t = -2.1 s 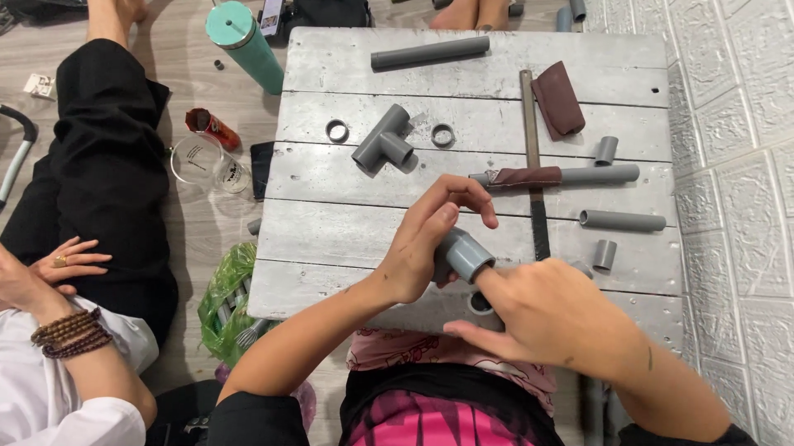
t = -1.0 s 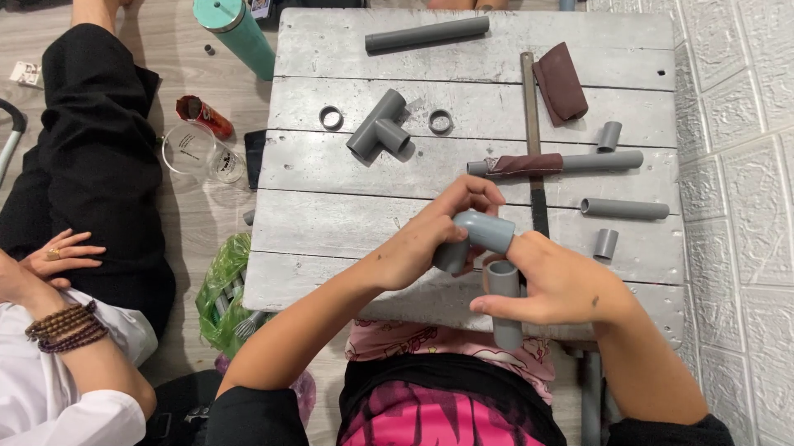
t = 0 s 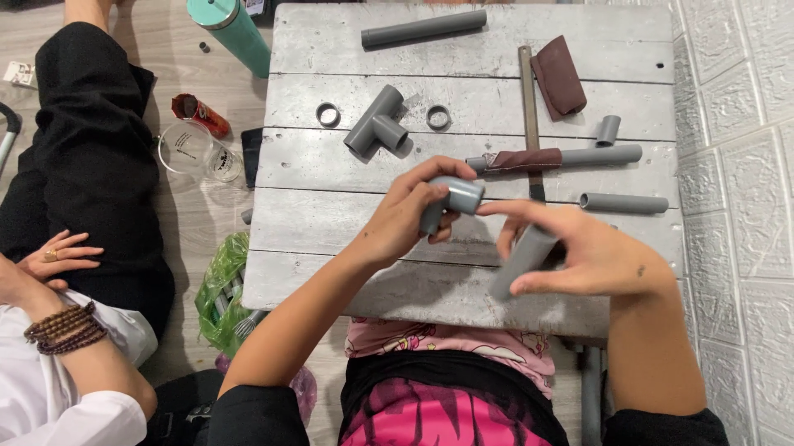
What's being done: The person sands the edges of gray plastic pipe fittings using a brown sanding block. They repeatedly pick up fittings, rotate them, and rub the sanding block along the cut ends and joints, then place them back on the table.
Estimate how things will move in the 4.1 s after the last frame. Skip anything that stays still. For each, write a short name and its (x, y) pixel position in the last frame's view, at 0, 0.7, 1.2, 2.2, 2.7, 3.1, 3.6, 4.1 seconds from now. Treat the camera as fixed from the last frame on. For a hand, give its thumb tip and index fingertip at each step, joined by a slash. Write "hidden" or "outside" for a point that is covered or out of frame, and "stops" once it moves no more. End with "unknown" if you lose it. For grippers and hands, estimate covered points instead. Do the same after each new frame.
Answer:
gray PVC elbow fitting: (452, 195) (442, 159) (442, 167) (443, 171) (440, 188) (440, 197) (444, 204) (446, 206)
gray T-shaped pipe assembly: (525, 260) (519, 170) (513, 180) (518, 166) (516, 201) (508, 223) (500, 229) (498, 228)
left hand: (444, 192)/(472, 179) (459, 155)/(474, 141) (470, 183)/(474, 152) (474, 184)/(467, 140) (466, 210)/(467, 176) (456, 213)/(471, 192) (460, 181)/(473, 210) (470, 181)/(463, 213)
right hand: (515, 293)/(483, 209) (484, 174)/(525, 154) (475, 181)/(516, 169) (479, 180)/(528, 146) (462, 212)/(476, 177) (460, 216)/(501, 222) stops

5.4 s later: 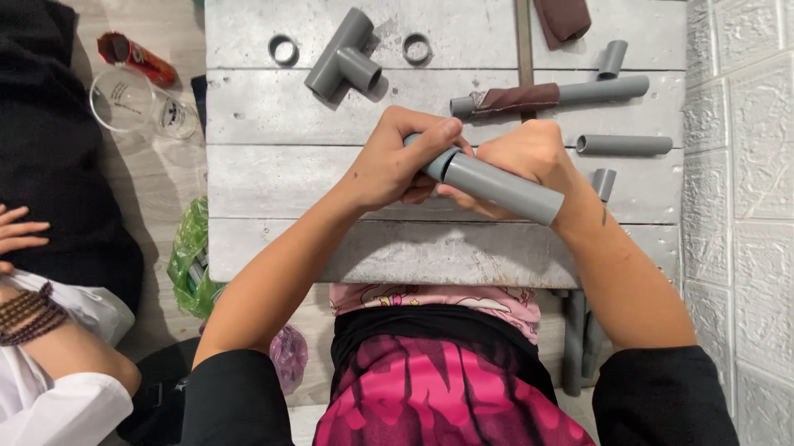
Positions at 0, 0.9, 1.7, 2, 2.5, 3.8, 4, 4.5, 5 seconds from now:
gray PVC elbow fitting: (432, 156) (401, 109) (424, 106) (395, 78) (369, 63) (385, 82) (397, 137) (404, 140) (411, 144)
gray T-shaped pipe assembly: (502, 188) (443, 192) stops
brown rolled sandpaper sheet: (519, 98) (519, 98) (490, 107) (529, 132) (552, 159) (554, 186) (536, 166) (506, 164) (513, 156)
long gray PVC pipe: (555, 95) (555, 95) (592, 86) (466, 113) (459, 119) (475, 104) stops
left hand: (455, 118)/(463, 163) (393, 84)/(434, 81) (436, 121)/(445, 89) (425, 86)/(423, 77) (397, 52)/(394, 57) (424, 81)/(409, 63) (465, 162)/(436, 134) (457, 155)/(440, 149) (455, 169)/(445, 152)
right hand: (444, 175)/(491, 186) (496, 128)/(485, 90) (486, 112)/(499, 113) (528, 121)/(543, 115) (589, 91)/(603, 75) (571, 134)/(579, 114) (533, 141)/(558, 119) (527, 125)/(569, 131) (500, 147)/(518, 66)

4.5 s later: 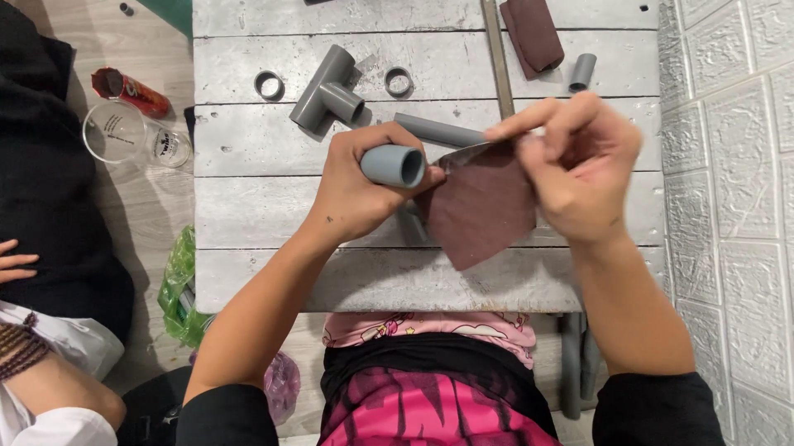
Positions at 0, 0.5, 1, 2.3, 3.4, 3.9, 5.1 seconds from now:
gray PVC elbow fitting: (392, 166) (399, 171) (384, 187) (403, 149) (393, 158) (391, 162) hidden
brown rolled sandpaper sheet: (481, 203) (487, 193) (462, 156) (474, 117) (462, 182) (463, 183) (452, 161)
left hand: (444, 181)/(427, 175) (442, 194)/(431, 178) (430, 194)/(411, 191) (440, 181)/(466, 136) (437, 147)/(454, 126) (431, 157)/(453, 130) (424, 143)/(434, 117)
right hand: (510, 152)/(549, 159) (485, 172)/(500, 96) (480, 175)/(471, 153) (479, 116)/(490, 124) (474, 128)/(466, 110) (479, 130)/(469, 133) (474, 129)/(465, 128)

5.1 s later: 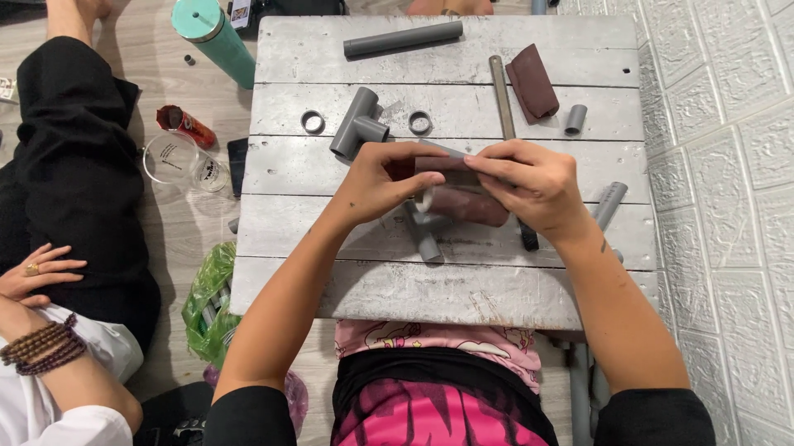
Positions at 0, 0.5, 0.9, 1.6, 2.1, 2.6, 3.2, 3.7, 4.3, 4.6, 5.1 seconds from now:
brown rolled sandpaper sheet: (459, 192) (457, 181) (458, 177) (465, 164) (457, 166) (462, 155) (460, 164) (457, 173) (468, 166) (456, 171) (464, 169)
left hand: (435, 177)/(444, 156) (431, 174)/(445, 148) (439, 174)/(446, 150) (428, 149)/(443, 143) (432, 162)/(446, 141) (440, 162)/(449, 140) (442, 173)/(444, 139) (404, 192)/(421, 167) (429, 178)/(445, 148) (435, 181)/(443, 152) (439, 179)/(448, 146)
right hand: (477, 166)/(470, 165) (472, 170)/(467, 164) (471, 167)/(466, 150) (467, 175)/(473, 126) (477, 163)/(469, 142) (485, 154)/(478, 142) (467, 170)/(462, 151) (478, 174)/(459, 163) (483, 165)/(456, 162) (472, 179)/(448, 164) (454, 183)/(468, 140)

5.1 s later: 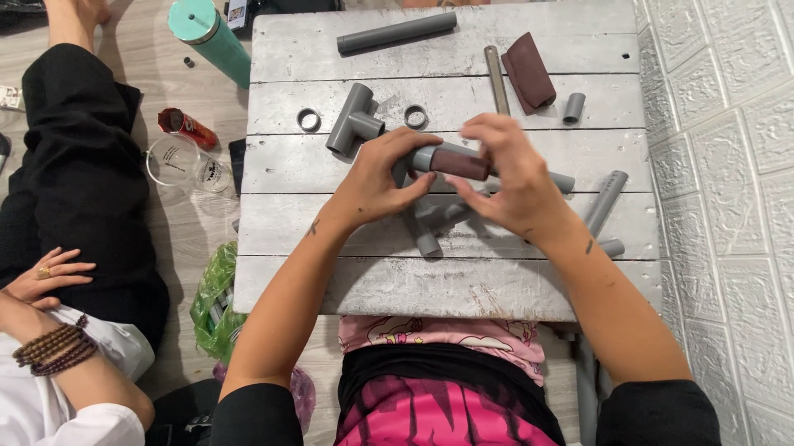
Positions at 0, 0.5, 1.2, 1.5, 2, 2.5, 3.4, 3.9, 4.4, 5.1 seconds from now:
gray PVC elbow fitting: (419, 159) (402, 152) (418, 173) (426, 185) (414, 170) (412, 209) (427, 193) (415, 180) (411, 168) (418, 183)
brown rolled sandpaper sheet: (459, 162) (455, 145) (464, 174) (473, 187) (475, 173) (460, 209) (464, 201) (475, 175) (456, 190) (458, 189)
left hand: (434, 174)/(442, 140) (433, 164)/(434, 129) (443, 182)/(453, 152) (442, 190)/(463, 158) (406, 192)/(441, 132) (407, 156)/(410, 195) (424, 166)/(437, 194) (435, 206)/(424, 154) (407, 137)/(406, 144) (414, 163)/(426, 173)
right hand: (450, 177)/(461, 133) (471, 156)/(484, 143) (448, 196)/(438, 184) (444, 194)/(464, 200) (444, 181)/(468, 198) (430, 226)/(458, 229) (435, 206)/(458, 216) (464, 160)/(471, 203) (434, 198)/(445, 195) (441, 198)/(467, 219)

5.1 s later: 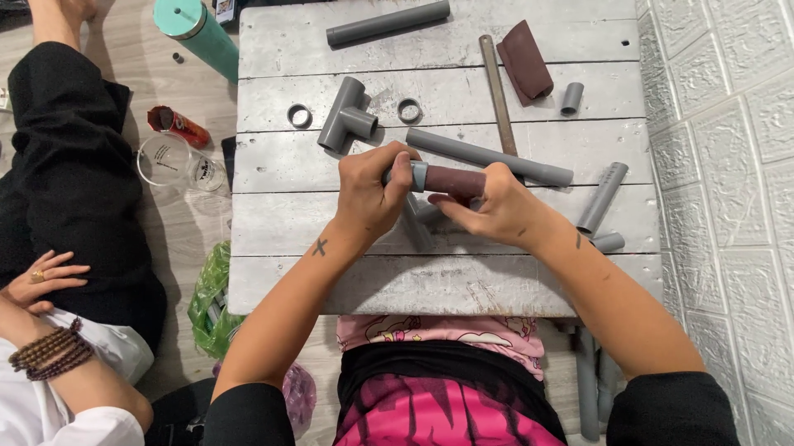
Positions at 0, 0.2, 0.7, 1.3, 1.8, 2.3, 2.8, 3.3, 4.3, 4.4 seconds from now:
gray PVC elbow fitting: (412, 176) (415, 177) (435, 177) (414, 190) (441, 178) (440, 208) (439, 219) (445, 175) (445, 144) (440, 155)
brown rolled sandpaper sheet: (454, 182) (455, 186) (482, 158) (460, 222) (483, 171) (479, 199) (478, 228) (516, 150) (485, 134) (474, 145)
left hand: (407, 156)/(420, 165) (411, 145)/(418, 185) (439, 194)/(442, 157) (439, 174)/(429, 193) (459, 194)/(460, 151) (429, 205)/(454, 181) (447, 182)/(448, 236) (451, 215)/(468, 180) (458, 162)/(457, 111) (459, 159)/(452, 120)
right hand: (436, 192)/(464, 213) (432, 196)/(476, 210) (502, 125)/(449, 164) (432, 208)/(468, 230) (474, 148)/(488, 230) (463, 188)/(482, 236) (451, 223)/(494, 247) (503, 128)/(509, 200) (483, 107)/(481, 173) (476, 115)/(476, 176)

